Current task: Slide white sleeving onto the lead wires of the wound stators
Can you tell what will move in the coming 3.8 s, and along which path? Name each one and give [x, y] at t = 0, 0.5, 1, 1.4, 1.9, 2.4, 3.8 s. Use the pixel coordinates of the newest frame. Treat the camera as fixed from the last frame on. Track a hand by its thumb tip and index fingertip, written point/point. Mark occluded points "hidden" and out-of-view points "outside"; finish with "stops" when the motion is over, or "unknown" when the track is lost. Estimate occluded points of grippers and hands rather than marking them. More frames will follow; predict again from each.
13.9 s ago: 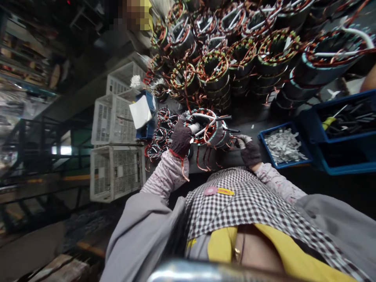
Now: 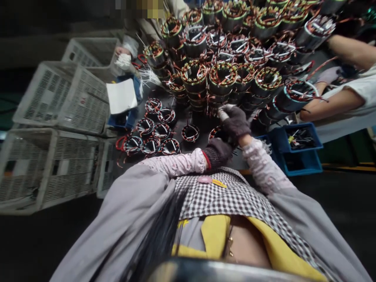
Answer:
wound stator with red leads: [221, 138] [216, 139] [191, 146] [185, 133] stops
right hand: [218, 110]/[221, 113] [253, 135]/[255, 132] [238, 144]/[241, 139] [227, 132]/[223, 130] [230, 134]/[225, 130] [228, 135]/[224, 131] [238, 139]/[239, 139]

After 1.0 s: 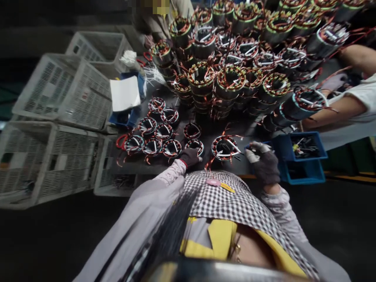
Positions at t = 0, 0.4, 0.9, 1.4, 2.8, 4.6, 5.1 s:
wound stator with red leads: [194, 148] [189, 134] stops
left hand: [200, 159]/[198, 152] [212, 148]/[220, 141] [211, 149]/[215, 140] [217, 152]/[215, 152] [235, 152]/[234, 152] unknown
right hand: [244, 150]/[247, 145] [233, 136]/[229, 135] [235, 139]/[230, 134] [233, 140]/[229, 135] [246, 146]/[246, 145] [267, 147]/[264, 145] [230, 144]/[229, 143]

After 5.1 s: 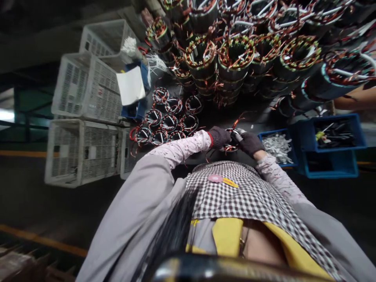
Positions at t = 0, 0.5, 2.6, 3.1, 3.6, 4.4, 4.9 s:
wound stator with red leads: [230, 139] [230, 140] [227, 138] [212, 116] stops
right hand: [235, 135]/[235, 133] [234, 140]/[242, 132] [238, 124]/[237, 119] [245, 143]/[245, 139] [229, 138]/[228, 135] [236, 137]/[234, 137] [234, 139]/[231, 137]

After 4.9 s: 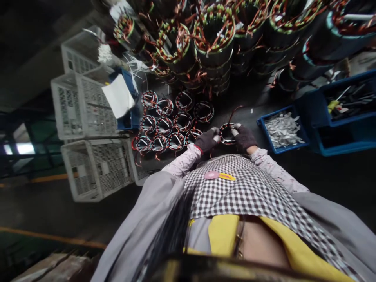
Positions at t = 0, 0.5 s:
left hand: [220, 139]/[221, 134] [222, 144]/[220, 148]

